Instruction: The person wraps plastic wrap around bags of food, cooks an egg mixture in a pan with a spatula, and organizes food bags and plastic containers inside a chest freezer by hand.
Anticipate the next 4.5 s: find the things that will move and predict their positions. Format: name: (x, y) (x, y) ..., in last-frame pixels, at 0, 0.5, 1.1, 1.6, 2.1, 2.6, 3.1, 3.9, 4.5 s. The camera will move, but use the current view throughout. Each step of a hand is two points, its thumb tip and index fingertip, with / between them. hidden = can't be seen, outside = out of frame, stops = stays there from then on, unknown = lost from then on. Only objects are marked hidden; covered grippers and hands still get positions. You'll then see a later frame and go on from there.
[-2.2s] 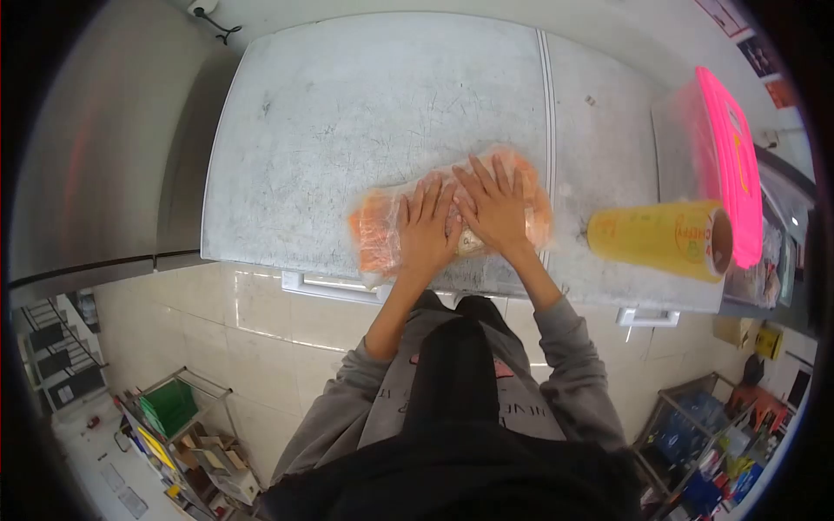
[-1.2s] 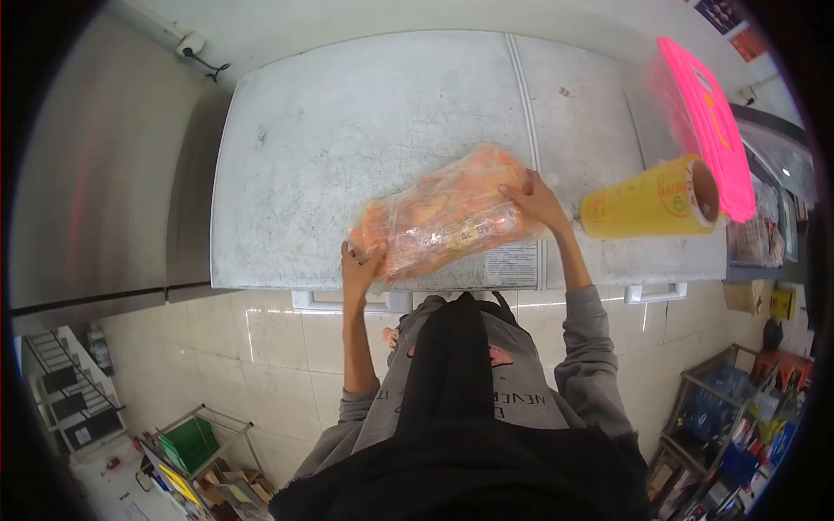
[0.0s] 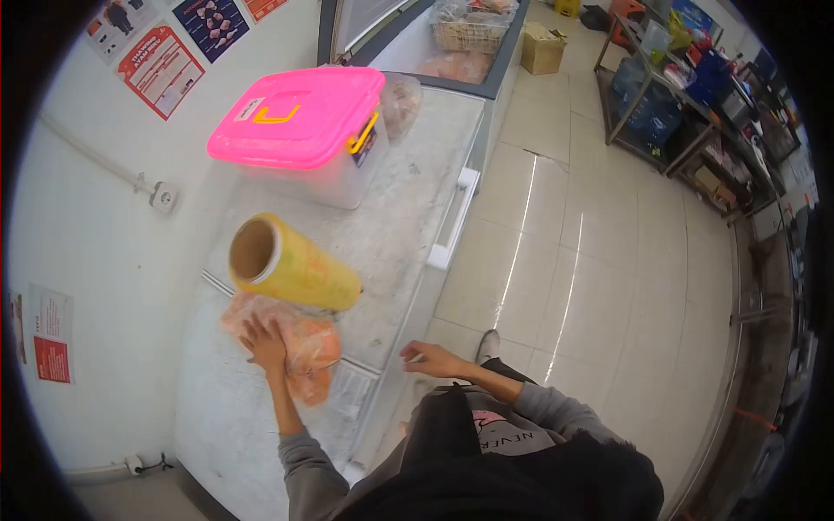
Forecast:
plastic-wrapped bag of orange meat: (293, 341) (337, 315) (337, 315) hidden hidden hidden hidden hidden hidden
yellow roll of plastic wrap: (294, 267) (294, 267) (400, 183) (554, 61) (635, 49) (684, 45) (709, 62) (710, 68) (701, 66)
left hand: (260, 323)/(233, 317) (308, 292)/(266, 301) (381, 157)/(361, 148) (578, 49)/(569, 40) (656, 30)/(650, 23) (679, 17)/(677, 7) (678, 50)/(674, 50) (678, 57)/(672, 57) (695, 84)/(693, 88)
right hand: (406, 368)/(405, 353) (529, 247)/(524, 246) (529, 156)/(525, 158) (601, 66)/(595, 42) (652, 46)/(650, 37) (674, 31)/(680, 36) (705, 44)/(715, 50) (702, 48)/(715, 55) (704, 100)/(710, 108)

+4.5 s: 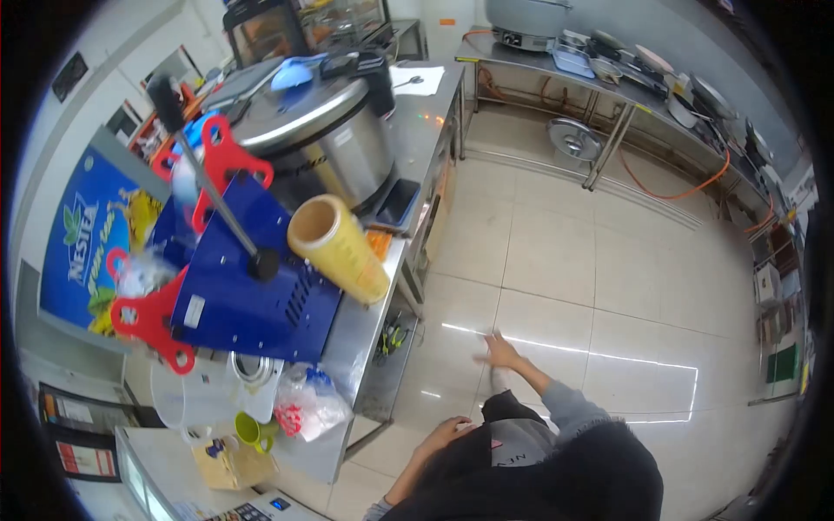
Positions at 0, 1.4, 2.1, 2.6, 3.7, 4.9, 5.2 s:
gray slotted spatula: hidden hidden hidden hidden (399, 22) (593, 48) (657, 65)
left hand: (469, 427)/(468, 423) (469, 71)/(469, 72) (439, 56)/(438, 61) (438, 63)/(436, 65) (438, 65)/(436, 68) (558, 141)/(556, 145) (622, 134)/(623, 139)
right hand: (476, 363)/(484, 336) (480, 80)/(480, 80) (428, 32)/(428, 31) (381, 25)/(383, 23) (405, 21)/(407, 23) (614, 57)/(610, 55) (672, 75)/(671, 71)

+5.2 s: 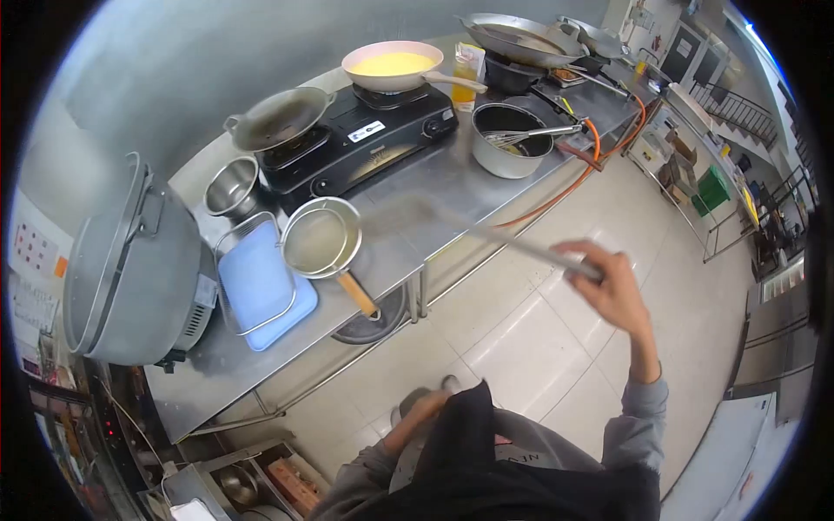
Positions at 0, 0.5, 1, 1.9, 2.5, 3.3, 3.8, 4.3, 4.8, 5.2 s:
gray slotted spatula: (482, 232) (457, 34) (428, 39) (409, 18) (411, 47) (409, 21) (435, 33) (418, 37) (417, 20) (426, 40)
left hand: (455, 407)/(459, 400) (481, 243)/(480, 242) (450, 132)/(452, 132) (452, 75)/(460, 77) (443, 76)/(448, 80) (440, 79)/(445, 82) (430, 82)/(436, 83) stops
right hand: (572, 275)/(558, 248) (502, 38)/(486, 30) (457, 35)/(444, 34) (440, 11)/(426, 9) (444, 43)/(433, 40) (438, 12)/(425, 12) (452, 20)/(444, 23) (441, 32)/(430, 32) (445, 6)/(432, 6) (457, 32)/(441, 33)

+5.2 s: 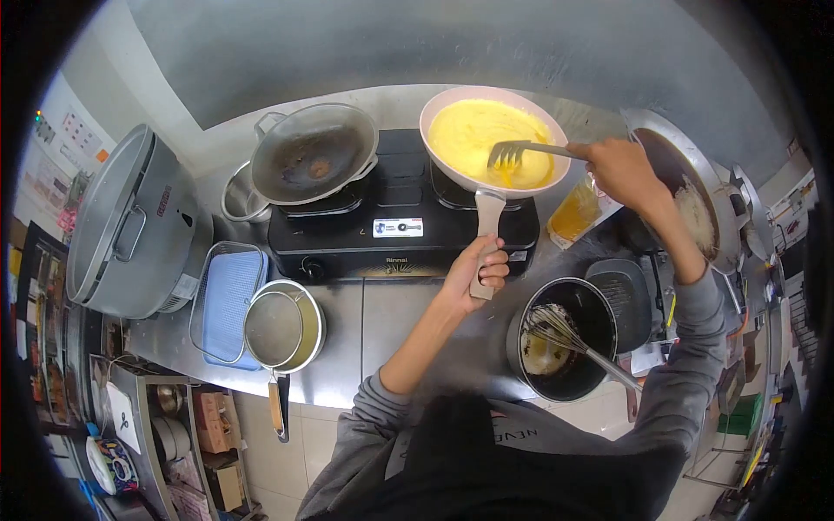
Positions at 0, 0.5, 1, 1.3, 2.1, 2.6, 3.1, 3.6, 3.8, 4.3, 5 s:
gray slotted spatula: (541, 148) (498, 115) (516, 149) (555, 151) (494, 130) (539, 142) (498, 120) (538, 154) (554, 136) (532, 113) (493, 123)
right hand: (600, 166)/(575, 148) (544, 129)/(526, 115) (572, 151)/(549, 135) (599, 163)/(584, 148) (534, 137)/(519, 125) (578, 142)/(564, 134) (544, 129)/(529, 123) (594, 165)/(594, 158) (596, 154)/(598, 153) (548, 132)/(550, 136) (537, 133)/(543, 130)

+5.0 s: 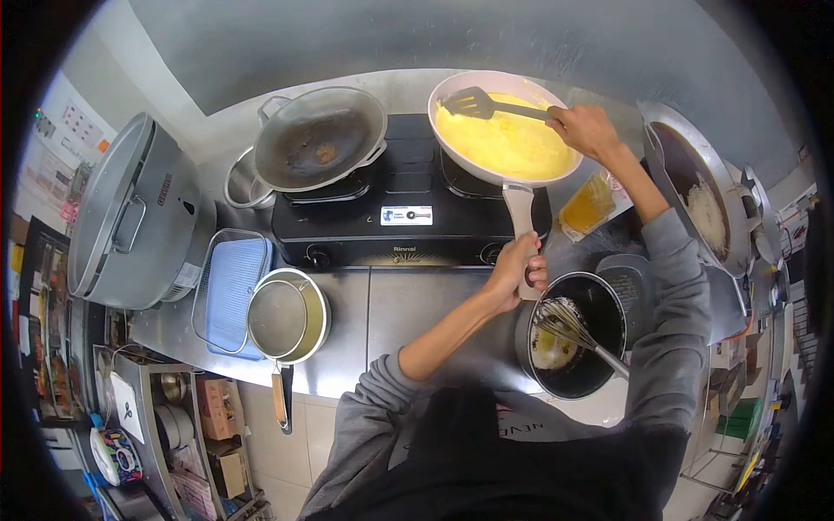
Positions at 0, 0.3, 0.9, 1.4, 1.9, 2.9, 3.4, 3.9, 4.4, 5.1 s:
gray slotted spatula: (508, 108) (515, 123) (619, 100) (603, 143) (584, 150) (646, 255) (598, 360) (575, 360) (568, 393) hidden
left hand: (535, 234)/(537, 246) (535, 235)/(537, 247) (529, 232)/(532, 245) (506, 225)/(528, 241) (521, 247)/(525, 253) (486, 260)/(504, 263) (484, 256)/(501, 258) (488, 296)/(506, 298) (437, 434)/(447, 427) outside
right hand: (554, 121)/(560, 118) (565, 125)/(571, 118) (679, 148)/(679, 127) (638, 199)/(646, 183) (614, 201)/(623, 190) (652, 327)/(644, 340) (618, 409)/(627, 397) (601, 400)/(613, 383) (575, 410)/(585, 391) outside

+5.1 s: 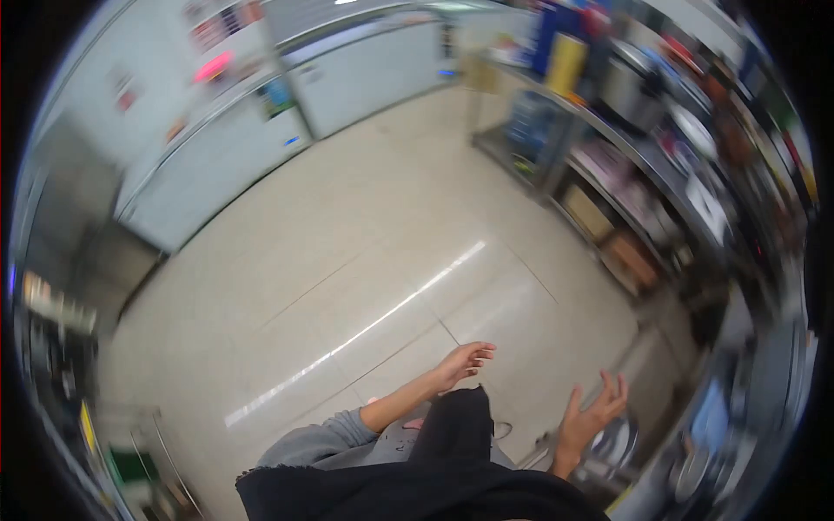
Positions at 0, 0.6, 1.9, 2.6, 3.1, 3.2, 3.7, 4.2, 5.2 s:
labeled bag of frozen meat: hidden hidden hidden (356, 55) (356, 55) (356, 55) (359, 61) (364, 69) (370, 56)
left hand: (483, 346)/(495, 350) (294, 326)/(297, 328) (287, 105)/(289, 108) outside outside outside (333, 56)/(333, 60) (349, 71)/(347, 74) (357, 61)/(354, 63)
right hand: (586, 388)/(607, 374) (338, 174)/(342, 169) (296, 53)/(295, 51) (312, 33)/(313, 32) (333, 26)/(334, 26) (340, 27)/(340, 27) (367, 52)/(367, 51) (367, 58)/(366, 59) (376, 46)/(375, 46)

